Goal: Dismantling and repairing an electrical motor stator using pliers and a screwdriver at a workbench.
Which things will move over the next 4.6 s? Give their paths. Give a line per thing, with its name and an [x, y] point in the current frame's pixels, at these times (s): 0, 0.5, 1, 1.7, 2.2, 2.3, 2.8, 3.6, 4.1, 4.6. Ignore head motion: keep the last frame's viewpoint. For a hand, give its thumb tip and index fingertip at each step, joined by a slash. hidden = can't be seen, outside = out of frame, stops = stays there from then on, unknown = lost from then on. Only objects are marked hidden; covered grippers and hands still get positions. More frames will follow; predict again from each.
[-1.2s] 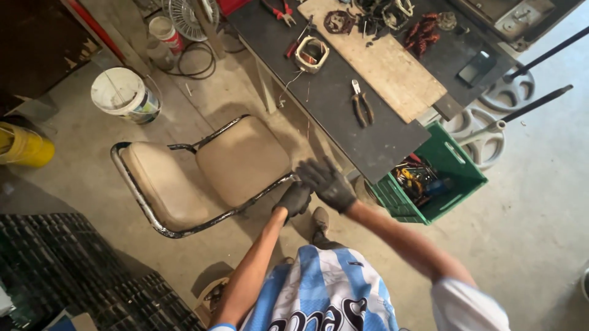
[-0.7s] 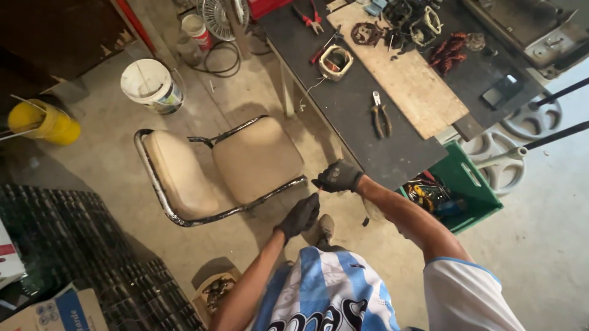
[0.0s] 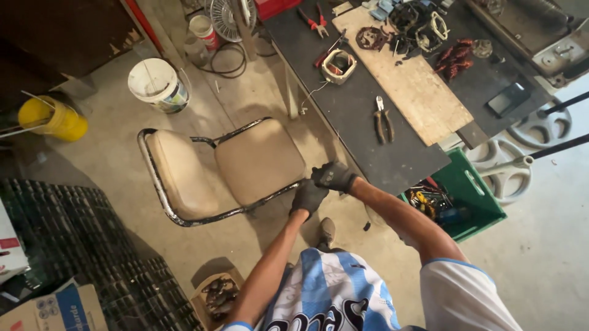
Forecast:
thin copper wire bundle: [312, 178] [299, 183] [309, 183] [334, 181] [349, 188] [352, 188] [339, 166] [306, 143] [305, 144] [327, 122]
left hand: [328, 187]/[323, 188] [306, 202]/[302, 209] [314, 195]/[302, 192] [337, 223]/[336, 216] [343, 180]/[356, 169] [341, 184]/[352, 178] [327, 178]/[333, 173] [306, 150]/[304, 156] [304, 157]/[301, 159] [307, 155]/[314, 152]
right hand: [314, 181]/[322, 180] [302, 182]/[301, 179] [313, 172]/[313, 173] [331, 179]/[326, 184] [343, 185]/[339, 192] [345, 184]/[342, 194] [353, 164]/[347, 163] [308, 158]/[311, 156] [307, 158]/[311, 157] [314, 133]/[314, 137]

